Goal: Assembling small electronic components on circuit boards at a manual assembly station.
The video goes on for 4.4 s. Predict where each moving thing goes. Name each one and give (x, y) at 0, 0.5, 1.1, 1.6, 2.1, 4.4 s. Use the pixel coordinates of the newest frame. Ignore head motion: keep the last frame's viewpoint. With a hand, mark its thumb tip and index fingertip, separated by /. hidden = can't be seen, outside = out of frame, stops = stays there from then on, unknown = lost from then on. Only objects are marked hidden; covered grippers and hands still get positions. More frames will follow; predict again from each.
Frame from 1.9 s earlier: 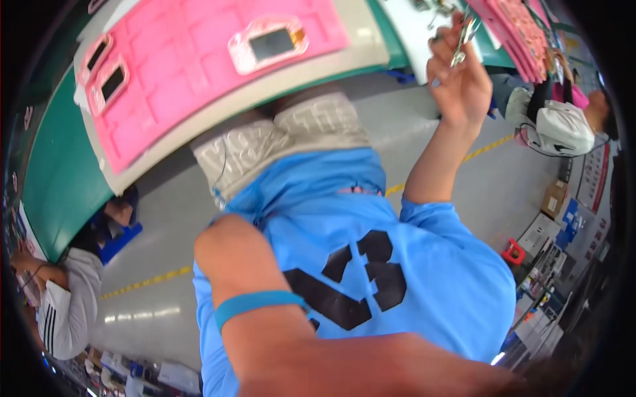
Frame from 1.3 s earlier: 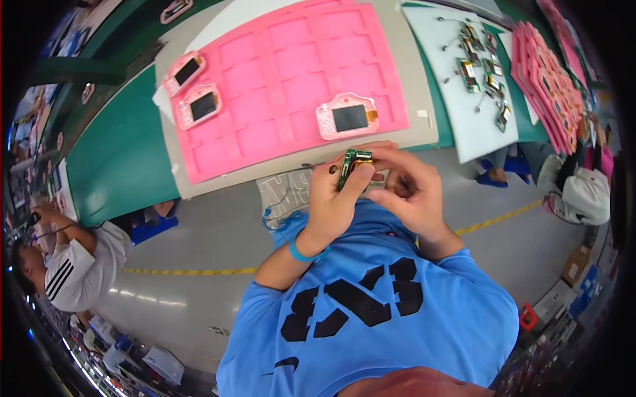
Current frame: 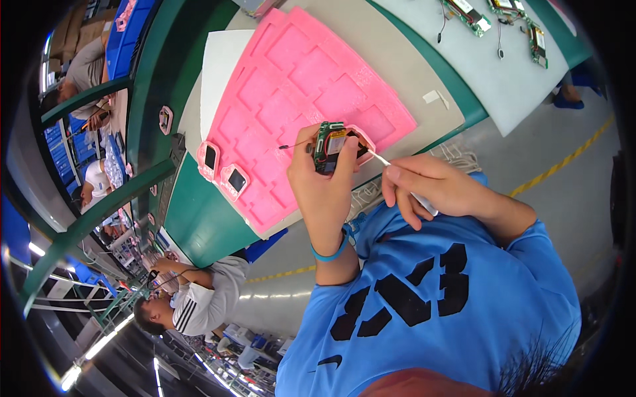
green circuit board with battery: (330, 146) (327, 147) (325, 147) (326, 147) (327, 149) (343, 174)
metal tweezers: (402, 182) (388, 176) (385, 174) (384, 173) (388, 179) (391, 174)
left hand: (353, 141)/(333, 129) (351, 143)/(330, 129) (348, 143)/(329, 129) (349, 143)/(330, 129) (350, 146)/(330, 131) (356, 175)/(356, 161)
right hand: (391, 170)/(392, 202) (378, 165)/(383, 198) (380, 164)/(376, 194) (377, 163)/(377, 194) (376, 170)/(376, 197) (389, 182)/(382, 182)

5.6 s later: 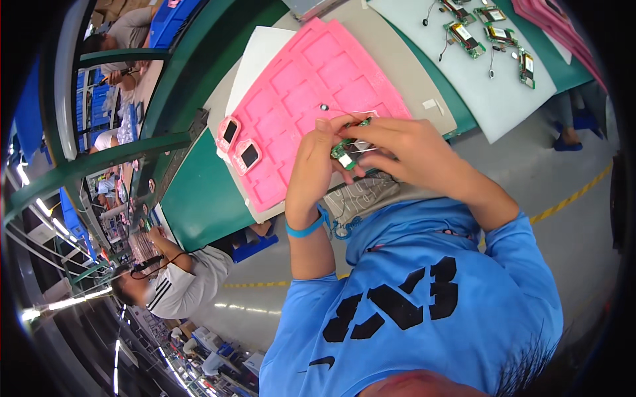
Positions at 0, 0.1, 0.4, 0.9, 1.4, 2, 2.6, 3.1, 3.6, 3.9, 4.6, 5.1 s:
pink device shell with screen: hidden hidden (346, 137) (344, 130) (218, 38) (211, 83) stops
pink device shell with screen: (247, 156) (247, 156) (247, 156) (247, 156) (247, 156) (247, 156) (340, 140) (350, 137) stops
green circuit board with battery: (350, 149) (346, 150) (346, 141) (344, 130) (216, 37) (211, 83) stops
green circuit board with battery: (465, 39) (465, 39) (465, 39) (465, 39) (465, 39) (461, 34) (469, 70) (328, 195) (323, 147) (338, 122) (329, 131) (330, 135)
metal tweezers: (370, 150) (366, 144) (372, 137) (374, 126) (389, 118) hidden hidden hidden (424, 167) (408, 166) (385, 171) (384, 171)
left hand: (347, 128)/(359, 119) (344, 129)/(357, 118) (356, 150)/(334, 119) (359, 152)/(345, 134) (218, 55)/(218, 56) (262, 178)/(253, 163) (357, 156)/(356, 146) (334, 185)/(349, 178) (351, 141)/(355, 151) (359, 124)/(349, 124) (353, 135)/(345, 123) (352, 137)/(345, 124)
right hand: (380, 154)/(362, 131) (367, 152)/(346, 129) (378, 142)/(356, 120) (381, 141)/(358, 114) (387, 131)/(376, 113) (464, 46)/(468, 29) (473, 58)/(474, 63) (386, 211)/(371, 194) (417, 158)/(404, 172) (400, 155)/(394, 176) (376, 156)/(379, 180) (375, 158)/(378, 182)

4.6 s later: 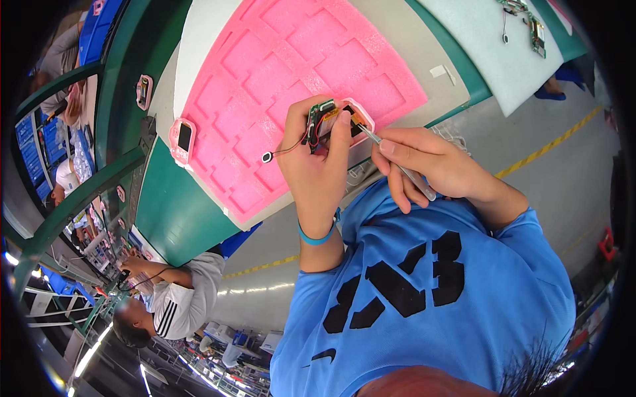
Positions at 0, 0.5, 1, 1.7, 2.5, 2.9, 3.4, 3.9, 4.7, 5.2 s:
pink device shell with screen: (356, 119) (356, 119) (356, 119) (356, 119) (356, 119) (356, 119) (356, 119) (336, 132) (348, 122) (345, 109)
green circuit board with battery: (322, 124) (324, 127) (310, 145) (337, 156) (336, 156) (335, 156) (342, 142) (341, 126) (352, 118) (348, 103)
metal tweezers: (396, 161) (394, 161) (393, 161) (390, 159) (388, 155) (387, 157) (430, 115) (363, 125) (363, 124) (376, 80)
left hand: (345, 117)/(332, 103) (344, 120)/(333, 105) (337, 139)/(326, 120) (352, 157)/(345, 136) unknown
right hand: (383, 144)/(389, 172) (380, 146)/(387, 175) (382, 151)/(389, 178) (390, 162)/(390, 172) (387, 162)/(389, 167) (386, 167)/(388, 172) (421, 139)/(408, 129) (368, 139)/(343, 114) (371, 127)/(348, 110) (376, 89)/(371, 55)

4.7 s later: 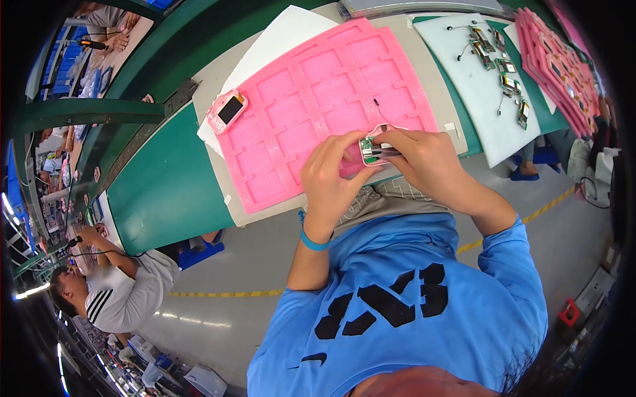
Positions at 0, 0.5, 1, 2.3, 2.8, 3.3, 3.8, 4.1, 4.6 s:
pink device shell with screen: (380, 147) (381, 142) outside (226, 51) stops
pink device shell with screen: (228, 111) (228, 111) (228, 111) (228, 111) (226, 110) (261, 122) (227, 90) (267, 60) (383, 132)
green circuit board with battery: (377, 150) (382, 143) outside (226, 51) stops
green circuit board with battery: (523, 114) (523, 114) (523, 114) (496, 189) (362, 245) (320, 207) (300, 202) (291, 212) (341, 166)
metal tweezers: (390, 152) (405, 124) (418, 101) (420, 98) (232, 106) (292, 115) (237, 85) (291, 43) (408, 132)
pink foam tray: (320, 111) (320, 111) (320, 111) (320, 111) (320, 111) (347, 117) (332, 120) (335, 115) (335, 115)
left hand: (377, 166)/(364, 136) (366, 165)/(353, 158) (256, 11)/(250, 13) (503, 175)/(500, 141) (351, 237)/(361, 228) (323, 198)/(328, 193) (308, 192)/(289, 168) (307, 203)/(299, 181) (350, 162)/(350, 156)
right hand: (394, 157)/(383, 138) (409, 127)/(410, 104) (404, 117)/(419, 100) (402, 110)/(410, 84) (249, 109)/(237, 88) (288, 131)/(293, 101) (241, 91)/(256, 71) (292, 66)/(295, 49) (405, 147)/(395, 113)

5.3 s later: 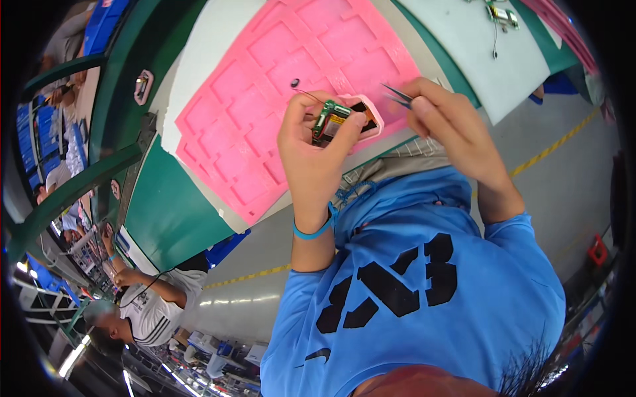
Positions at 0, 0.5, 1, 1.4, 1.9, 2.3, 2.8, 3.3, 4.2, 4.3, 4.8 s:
pink device shell with screen: (364, 117) (364, 117) (364, 117) (364, 117) (364, 117) (364, 117) (360, 114) (356, 111) (349, 111) (350, 104) (185, 67)
green circuit board with battery: (331, 122) (336, 124) (335, 141) (346, 151) (351, 149) (345, 141) (355, 127) (353, 127) (341, 116) (343, 107) (179, 71)
metal tweezers: (400, 97) (400, 169) (394, 158) (391, 155) (387, 150) (376, 146) (378, 129) (379, 110) (387, 104) (385, 91) hidden
left hand: (362, 121)/(336, 102) (363, 120)/(338, 102) (365, 145)/(345, 113) (377, 165)/(360, 131) (378, 159)/(366, 133) (360, 128)/(362, 126) (341, 58)/(373, 94) (352, 131)/(332, 91) (359, 127)/(337, 89) (360, 126)/(337, 88) (290, 177)/(242, 158)
right hand: (396, 127)/(380, 103) (396, 143)/(393, 172) (393, 151)/(392, 174) (396, 162)/(391, 169) (401, 159)/(398, 162) (394, 154)/(390, 158) (380, 120)/(353, 95) (392, 114)/(364, 93) (388, 113)/(367, 81) (385, 112)/(363, 74) (234, 52)/(201, 41)

